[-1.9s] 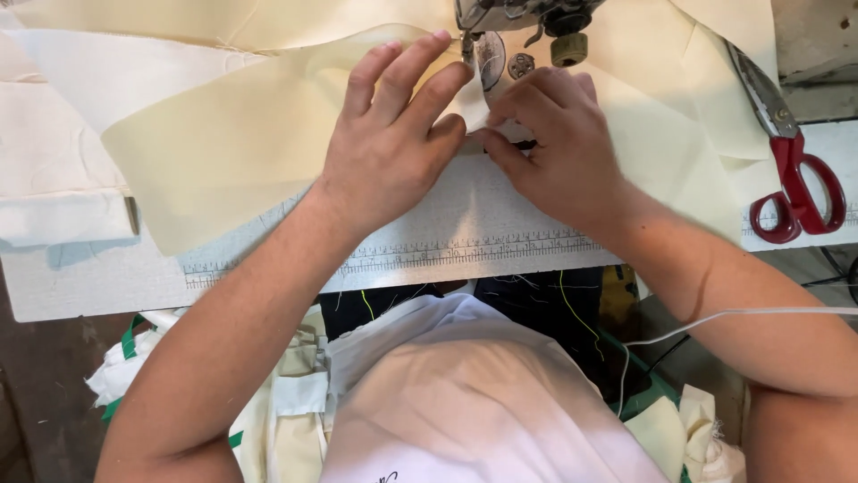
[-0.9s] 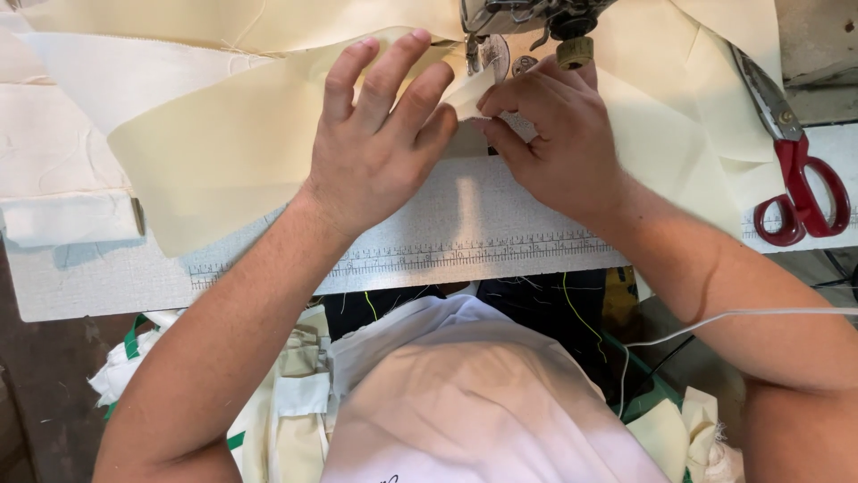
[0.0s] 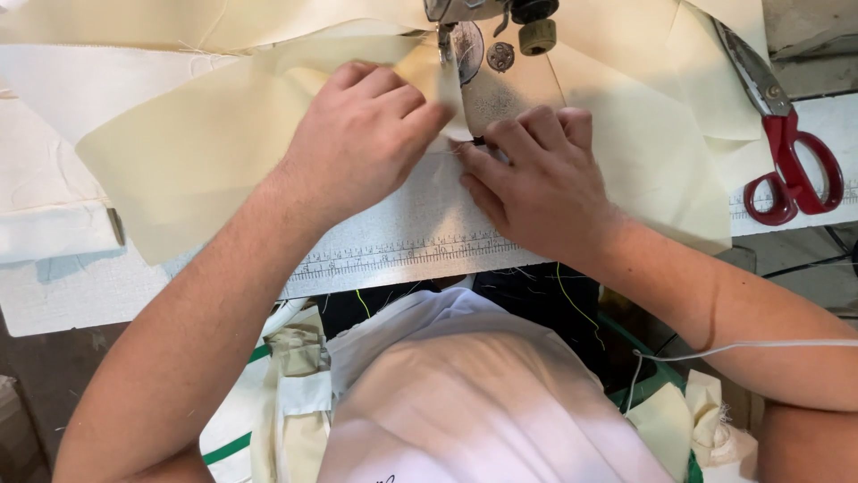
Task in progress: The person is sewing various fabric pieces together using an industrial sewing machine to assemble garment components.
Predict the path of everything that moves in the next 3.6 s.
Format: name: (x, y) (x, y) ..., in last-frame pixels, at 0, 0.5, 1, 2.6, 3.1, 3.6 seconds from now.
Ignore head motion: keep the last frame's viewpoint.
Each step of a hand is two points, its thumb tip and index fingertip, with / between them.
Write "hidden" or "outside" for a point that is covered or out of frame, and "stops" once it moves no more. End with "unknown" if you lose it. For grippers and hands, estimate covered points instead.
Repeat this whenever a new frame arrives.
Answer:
cream fabric panel with rounded end: (221, 141) (219, 140) (214, 141) (178, 58) (184, 78) (206, 68)
left hand: (419, 120)/(432, 118) (428, 130)/(429, 136) (448, 131)/(423, 92) (433, 43)/(407, 7) (408, 15)/(425, 27) (407, 104)/(437, 101)

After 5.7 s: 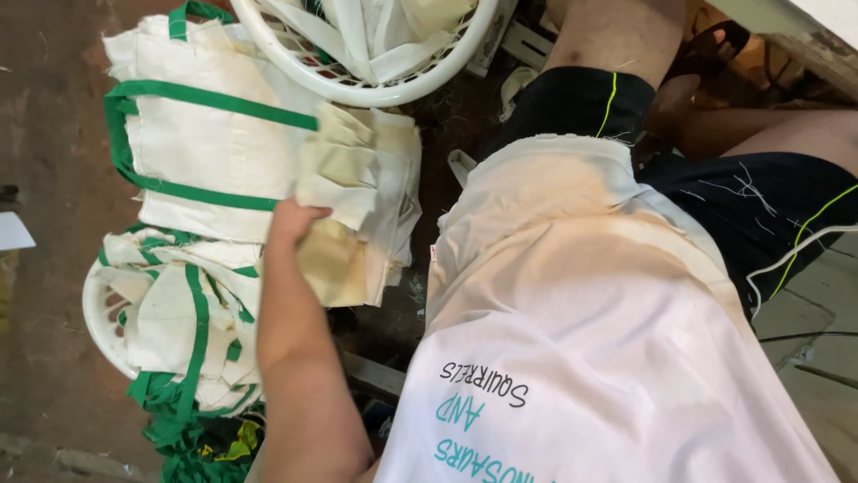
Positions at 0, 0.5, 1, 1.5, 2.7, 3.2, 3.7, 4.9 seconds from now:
bundle of cream and white fabric pieces: (342, 195) (317, 184) (528, 174) (561, 186) (531, 160) stops
left hand: (329, 211)/(315, 199) (279, 258)/(289, 188) (571, 182)/(576, 81) (673, 129)/(665, 132) unknown

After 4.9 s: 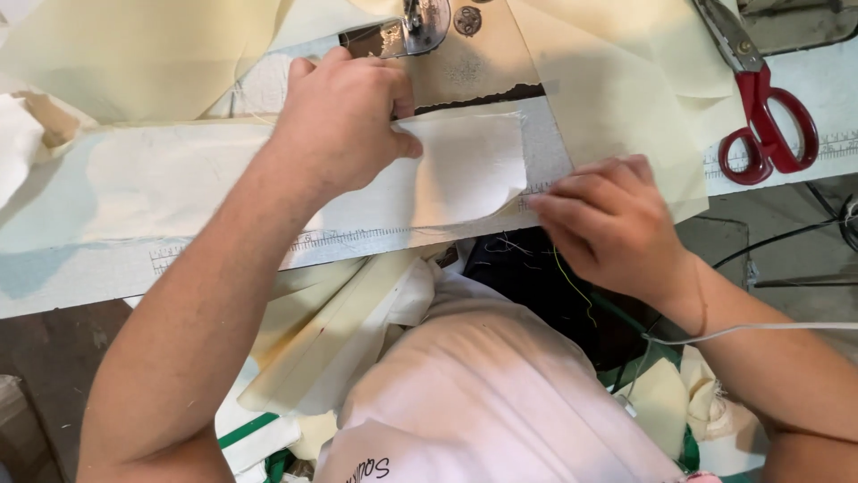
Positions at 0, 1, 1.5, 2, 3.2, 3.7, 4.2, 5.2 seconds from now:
long white and cream fabric strip: (235, 181) (212, 186) (270, 170) (271, 171) (239, 139) (277, 145) (277, 145) (203, 203)
left hand: (418, 153)/(402, 125) (406, 123)/(395, 114) (253, 182)/(218, 125) (486, 157)/(495, 123) (426, 119)/(415, 53) (451, 173)/(434, 131) (601, 318)/(603, 252) (371, 69)/(358, 89)
right hand: (536, 210)/(533, 204) (494, 153)/(499, 143) (486, 160)/(490, 134) (511, 194)/(520, 184) (777, 44)/(780, 26) unknown

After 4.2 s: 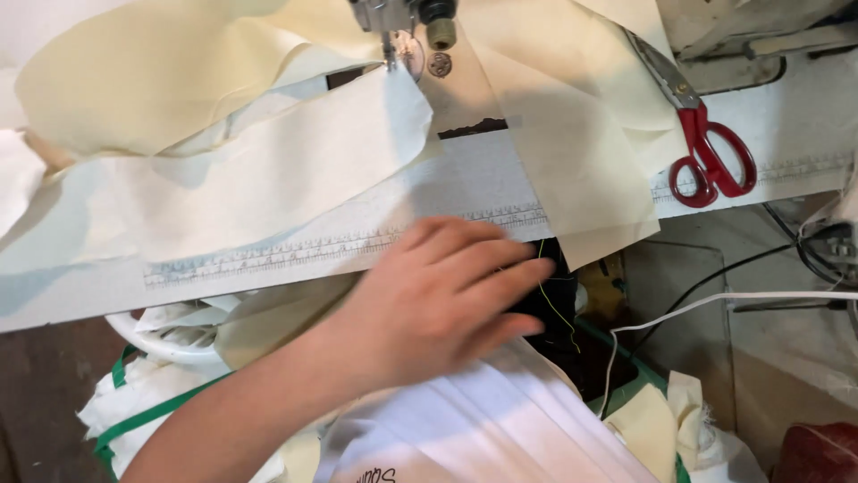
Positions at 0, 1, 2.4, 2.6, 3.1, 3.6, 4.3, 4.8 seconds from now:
long white and cream fabric strip: (255, 181) (185, 224) (209, 175) (212, 176) (206, 168) stops
left hand: (536, 322)/(537, 263) (341, 109)/(331, 125) (386, 103)/(375, 108) (384, 103)/(370, 106) (375, 97)/(374, 86) (384, 102)/(369, 90) (389, 140)/(369, 144) (373, 131)/(371, 154)
right hand: (758, 213)/(741, 203) (432, 130)/(422, 112) (413, 169)/(425, 175) (410, 168)/(428, 174) (399, 153)/(422, 157) (416, 150)/(402, 151) (418, 135)/(417, 137) (436, 144)/(440, 136)

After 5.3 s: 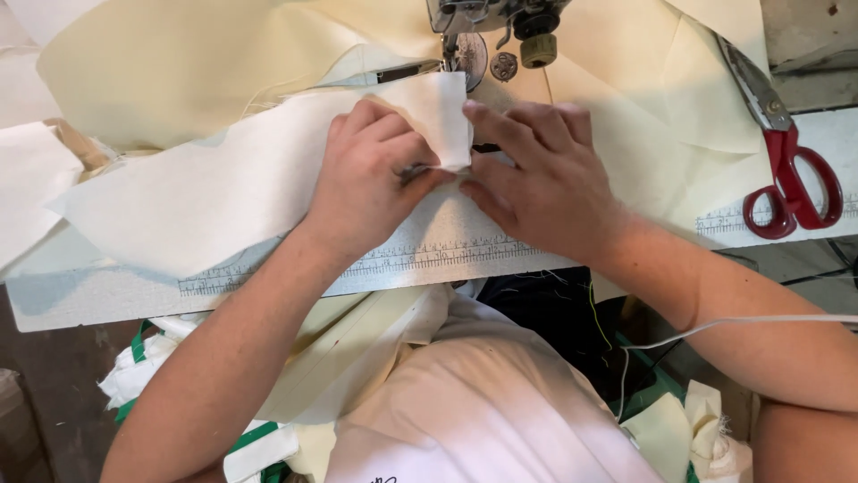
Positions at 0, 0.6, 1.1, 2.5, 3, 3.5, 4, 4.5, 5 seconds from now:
long white and cream fabric strip: (248, 174) (234, 175) (251, 171) (263, 176) (252, 180) (270, 180) (269, 222) (281, 212) (278, 216)
long cream lining strip: (630, 141) (630, 141) (630, 141) (630, 141) (698, 129) (368, 331) (173, 152) stops
left hand: (447, 175)/(428, 164) (400, 121)/(395, 126) (430, 164)/(424, 164) (445, 176)/(454, 126) (466, 193)/(465, 135) (338, 297)/(329, 283) (469, 167)/(453, 142) (449, 149)/(450, 154) (443, 158)/(446, 161)
right hand: (458, 179)/(482, 165) (462, 176)/(479, 165) (463, 177)/(478, 165) (657, 154)/(699, 166) (778, 121)/(778, 121) (544, 178)/(524, 143) (483, 154)/(482, 157) (481, 185)/(484, 179) (480, 186)/(488, 180)

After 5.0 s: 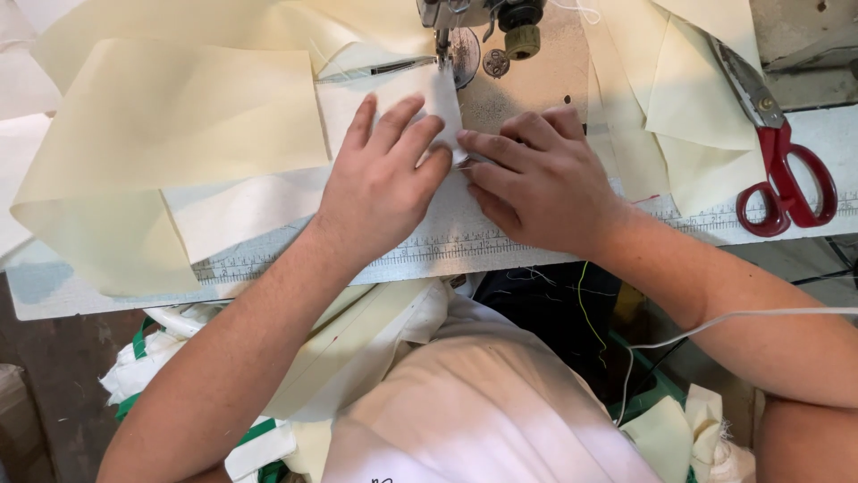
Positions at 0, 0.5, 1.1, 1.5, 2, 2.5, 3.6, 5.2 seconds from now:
long white and cream fabric strip: (261, 204) (253, 194) (247, 186) (317, 147) (163, 161) (136, 165) (121, 158) (127, 159)
long cream lining strip: (168, 145) (168, 145) (168, 145) (111, 156) (226, 182) (234, 160) (232, 150) (234, 146)
left hand: (430, 151)/(434, 155) (433, 161)/(433, 164) (429, 145)/(433, 151) (256, 51)/(241, 50) (412, 91)/(413, 98) (416, 62)/(403, 73) (434, 94)/(432, 67) (439, 118)/(440, 90)
right hand: (466, 179)/(475, 174) (461, 187)/(472, 183) (472, 139)/(451, 131) (476, 145)/(455, 135) (479, 149)/(456, 137) (489, 147)/(467, 144) (472, 145)/(475, 149) unknown

